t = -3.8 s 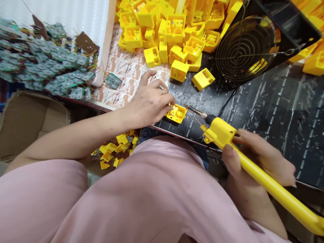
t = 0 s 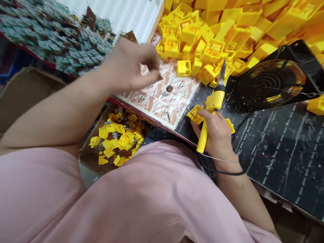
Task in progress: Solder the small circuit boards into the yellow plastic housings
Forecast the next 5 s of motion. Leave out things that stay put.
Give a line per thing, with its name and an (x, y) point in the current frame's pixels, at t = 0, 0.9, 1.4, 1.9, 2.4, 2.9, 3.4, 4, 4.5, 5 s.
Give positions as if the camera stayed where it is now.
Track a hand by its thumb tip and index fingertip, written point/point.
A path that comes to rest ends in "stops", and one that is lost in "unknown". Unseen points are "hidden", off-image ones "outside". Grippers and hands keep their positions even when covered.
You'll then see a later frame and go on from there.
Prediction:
yellow soldering gun: (216, 101) (228, 118) (259, 127) (237, 154) (223, 149) (239, 147) (247, 139) (223, 114) (242, 117) (283, 150)
yellow plastic housing: (195, 115) (199, 126) (199, 126) (199, 126) (199, 126) (200, 126) (200, 126) (197, 125) (199, 120) (199, 120)
small green circuit board: (156, 76) hidden hidden hidden hidden hidden (179, 121) (184, 123) (183, 122) (188, 114)
left hand: (160, 73)/(155, 73) (169, 110)/(165, 115) (185, 114)/(184, 117) (191, 117)/(189, 119) (192, 117)/(187, 119) (191, 117)/(188, 117) (175, 104)/(174, 103) (193, 114)/(189, 114) (188, 114)/(189, 114) (187, 111)/(194, 105)
right hand: (194, 120)/(196, 112) (200, 135)/(207, 125) (221, 144)/(233, 135) (235, 162)/(255, 154) (226, 161)/(231, 166) (233, 158)/(260, 153) (230, 158)/(269, 143) (196, 131)/(203, 123) (202, 131)/(217, 122) (316, 177)/(305, 147)

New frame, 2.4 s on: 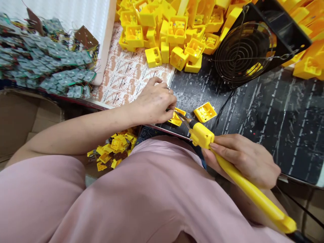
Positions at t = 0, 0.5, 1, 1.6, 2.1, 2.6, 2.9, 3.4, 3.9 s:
yellow soldering gun: (202, 136) (217, 132) (223, 122) (199, 99) (216, 99) (258, 127) (250, 128) (245, 128) (211, 133)
yellow plastic housing: (177, 117) (177, 117) (176, 116) (176, 116) (179, 111) stops
small green circuit board: hidden hidden (161, 115) (163, 116) (165, 115) (168, 106) (166, 106) (168, 104) hidden
left hand: (171, 108)/(168, 111) (171, 109)/(169, 110) (151, 98)/(152, 97) (170, 106)/(168, 106) (168, 106)/(170, 106) (166, 103)/(173, 95) (159, 91)/(157, 93) (170, 102)/(169, 104) (174, 106)/(168, 109)
right hand: (206, 148)/(210, 152) (214, 144)/(234, 134) (210, 144)/(242, 122) (176, 122)/(180, 113) (182, 122)/(192, 109) (288, 151)/(281, 119) (274, 139)/(274, 122) (257, 135)/(277, 121) (212, 145)/(216, 144)

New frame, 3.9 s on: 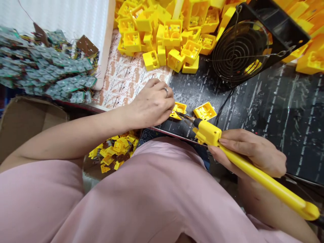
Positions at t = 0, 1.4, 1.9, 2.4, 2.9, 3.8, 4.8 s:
yellow soldering gun: (208, 134) hidden (256, 126) (255, 122) (226, 96) (219, 93) (239, 94)
yellow plastic housing: (178, 111) (178, 112) (179, 112) (177, 110) (112, 136) hidden hidden
yellow plastic housing: (205, 111) (205, 111) (205, 111) (205, 111) (204, 112) (189, 116) (181, 114)
small brown circuit board: (87, 46) (87, 46) (87, 46) (87, 46) (87, 46) (148, 72) (189, 110)
left hand: (172, 108)/(166, 110) (174, 109)/(166, 110) (173, 109)/(170, 109) (171, 120)/(178, 95) (107, 136)/(120, 127) (150, 68)/(151, 69) (176, 101)/(185, 103)

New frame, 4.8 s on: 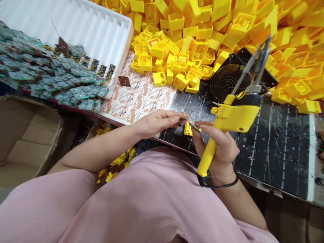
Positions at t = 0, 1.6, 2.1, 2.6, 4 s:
yellow soldering gun: (235, 117) (225, 153) (207, 153) (210, 153) (225, 147)
left hand: (186, 118)/(189, 118) (172, 126)/(170, 128) (173, 127)/(171, 129) (173, 127)/(171, 129) (177, 122)/(175, 122)
right hand: (193, 129)/(198, 128) (218, 168)/(226, 154) (207, 161)/(216, 167) (213, 162)/(216, 170) (223, 158)/(241, 147)

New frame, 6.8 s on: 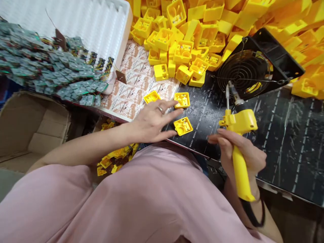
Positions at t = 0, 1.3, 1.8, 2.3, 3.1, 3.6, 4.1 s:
yellow soldering gun: (240, 122) (219, 118) (206, 110) (223, 109) (208, 134) (198, 148) (198, 150)
yellow plastic housing: (152, 98) (150, 108) (165, 113) (165, 113) (174, 122) stops
yellow plastic housing: (182, 100) (178, 123) (188, 123) (188, 123) (191, 124) stops
yellow plastic housing: (183, 126) (183, 126) (192, 128) (203, 129) (206, 130) stops
small brown circuit board: (121, 77) (121, 77) (111, 60) (90, 24) hidden hidden hidden
left hand: (176, 131)/(181, 109) (164, 119)/(166, 95) (149, 84)/(145, 63) outside/(98, 21) (164, 119)/(165, 122) stops
right hand: (214, 140)/(218, 132) (188, 141)/(197, 124) (185, 130)/(187, 117) (187, 128)/(199, 113) unknown

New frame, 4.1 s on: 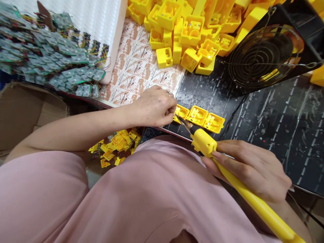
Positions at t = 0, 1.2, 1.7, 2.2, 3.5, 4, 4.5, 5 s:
yellow soldering gun: (205, 143) hidden (216, 135) (205, 134) hidden hidden (251, 109) (228, 95)
small brown circuit board: hidden (158, 113) (163, 107) (164, 107) (169, 110) (161, 118) stops
small brown circuit board: (45, 15) (45, 15) (45, 15) (45, 15) (45, 15) (61, 14) (86, 13) (176, 96)
left hand: (169, 112)/(167, 114) (156, 96)/(150, 100) (170, 108)/(166, 111) (168, 111)/(165, 113) (170, 113)/(169, 115) outside outside/(97, 10) (190, 86)/(177, 92)

